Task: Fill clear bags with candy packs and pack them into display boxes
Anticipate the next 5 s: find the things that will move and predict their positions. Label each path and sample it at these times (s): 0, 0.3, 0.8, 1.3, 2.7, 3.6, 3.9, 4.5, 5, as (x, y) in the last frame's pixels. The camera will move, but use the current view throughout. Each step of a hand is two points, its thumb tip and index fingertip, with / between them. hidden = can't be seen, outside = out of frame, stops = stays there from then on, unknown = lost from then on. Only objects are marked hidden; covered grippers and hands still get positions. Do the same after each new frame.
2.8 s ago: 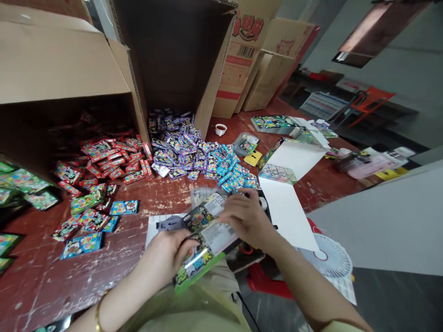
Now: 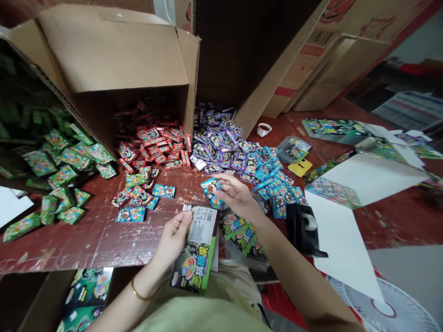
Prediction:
clear bag with green and black printed card: (196, 249) (200, 250) (189, 245) (180, 238) (177, 241) (170, 238) (166, 243) (167, 245) (169, 248)
blue candy pack: (213, 192) (216, 206) (195, 200) hidden hidden hidden hidden hidden hidden
purple candy pack: hidden hidden hidden (229, 162) (189, 199) (172, 202) hidden hidden hidden
red candy pack: hidden hidden hidden hidden hidden (174, 158) (182, 159) (175, 184) (167, 202)
left hand: (194, 213)/(198, 224) (201, 216)/(204, 226) (187, 213)/(192, 220) (170, 203)/(175, 205) (177, 210)/(184, 216) (160, 205)/(171, 209) (152, 212)/(162, 214) (156, 213)/(166, 217) (162, 216)/(172, 219)
right hand: (214, 191)/(212, 176) (212, 200)/(207, 197) (202, 209)/(204, 207) (222, 158)/(225, 157) (199, 205)/(189, 181) (172, 200)/(178, 202) (185, 164)/(188, 162) (180, 173)/(182, 172) (162, 202)/(166, 202)

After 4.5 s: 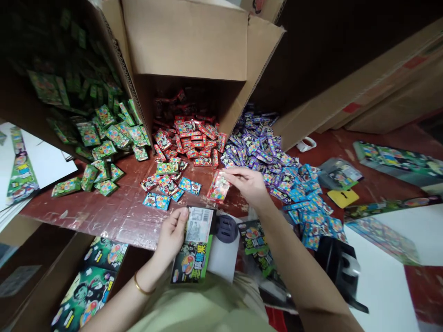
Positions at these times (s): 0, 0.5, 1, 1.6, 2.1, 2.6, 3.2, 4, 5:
clear bag with green and black printed card: (194, 244) (197, 249) (193, 251) (177, 244) (177, 242) (200, 246) (196, 252) (192, 252) (192, 258)
red candy pack: (219, 187) (214, 206) (200, 209) hidden hidden hidden hidden hidden hidden
green candy pack: (167, 168) (167, 168) (167, 168) (167, 168) (189, 174) (223, 184) (201, 209) (198, 216) hidden
left hand: (189, 209)/(193, 214) (195, 214)/(201, 218) (189, 216)/(196, 222) (168, 213)/(174, 223) (173, 212)/(172, 215) (205, 217)/(201, 217) (195, 220)/(195, 222) (192, 226)/(184, 210) (193, 230)/(189, 222)
right hand: (222, 175)/(221, 173) (198, 201)/(203, 202) (193, 203)/(199, 202) (175, 184)/(177, 185) (191, 169)/(193, 168) (221, 177)/(227, 174) (207, 210)/(207, 205) (211, 228)/(216, 215) (208, 235)/(209, 225)

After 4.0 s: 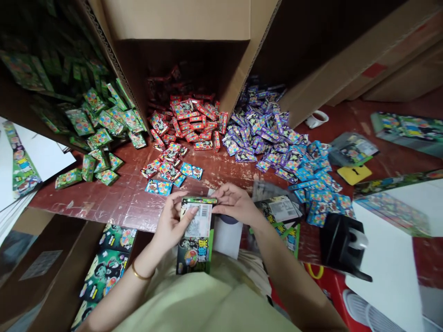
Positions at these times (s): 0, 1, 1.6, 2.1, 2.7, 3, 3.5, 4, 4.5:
clear bag with green and black printed card: (196, 235) (196, 240) (194, 241) (197, 239) (202, 241) (203, 242) (203, 239) (205, 236) (202, 235)
left hand: (195, 210)/(186, 195) (196, 214)/(192, 206) (192, 209)/(189, 201) (197, 205)/(196, 200) (195, 199)/(199, 207) (209, 212)/(205, 207) (212, 205)/(206, 201) (220, 203)/(214, 201) (217, 202)/(210, 200)
right hand: (214, 212)/(219, 199) (212, 218)/(212, 208) (203, 205)/(203, 204) (206, 206)/(205, 202) (213, 201)/(211, 204) (229, 201)/(215, 200) (245, 197)/(241, 198) (232, 192)/(231, 189) (222, 197)/(224, 176)

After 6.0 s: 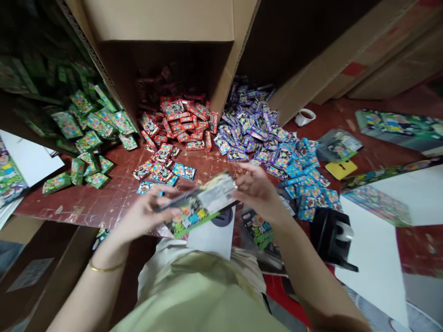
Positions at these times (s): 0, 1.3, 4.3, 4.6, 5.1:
clear bag with green and black printed card: (199, 205) (214, 241) (396, 199) (396, 199) (391, 203)
clear bag with green and black printed card: (262, 224) (262, 224) (262, 224) (262, 224) (292, 218)
left hand: (173, 217)/(174, 196) (213, 207)/(210, 203) unknown
right hand: (233, 195)/(238, 167) (224, 211)/(238, 190) (416, 216)/(407, 210) (389, 214)/(387, 201) (279, 200)/(278, 197)

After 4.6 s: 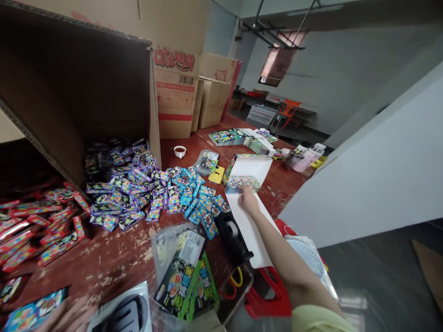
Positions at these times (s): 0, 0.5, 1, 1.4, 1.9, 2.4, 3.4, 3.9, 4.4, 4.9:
clear bag with green and black printed card: (180, 267) (181, 265) (180, 264) (172, 289) outside outside outside outside outside outside
blue candy pack: hidden hidden hidden hidden hidden hidden (188, 209) (147, 249) (139, 262) (106, 299)
right hand: (243, 195)/(239, 188) (184, 240)/(183, 236) (178, 242)/(189, 240) (172, 269)/(179, 268) (173, 267)/(178, 273) (135, 293)/(150, 293) (181, 216)/(191, 193) (153, 271)/(151, 225) (127, 250)/(138, 245) (99, 287)/(99, 285)

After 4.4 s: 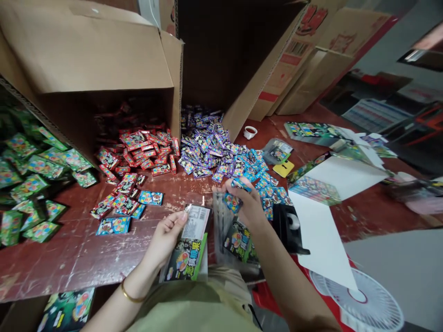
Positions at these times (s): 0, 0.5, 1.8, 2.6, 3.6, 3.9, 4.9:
clear bag with green and black printed card: (188, 243) (186, 250) (170, 246) (165, 259) (140, 252) (141, 262) (101, 286)
blue candy pack: (235, 197) (208, 208) hidden hidden hidden hidden hidden
purple candy pack: hidden hidden (241, 166) (168, 215) hidden hidden hidden
red candy pack: hidden hidden hidden hidden (156, 196) (147, 217) hidden
left hand: (188, 215)/(193, 215) (190, 219)/(195, 223) (170, 209)/(169, 212) (161, 224)/(168, 228) (136, 219)/(141, 225) (135, 226)/(144, 229) (82, 260)/(90, 257)
right hand: (231, 185)/(232, 187) (206, 199)/(203, 198) (227, 168)/(232, 166) (160, 210)/(163, 212) (155, 191)/(158, 184) (137, 213)/(135, 212) (106, 216)/(97, 200)

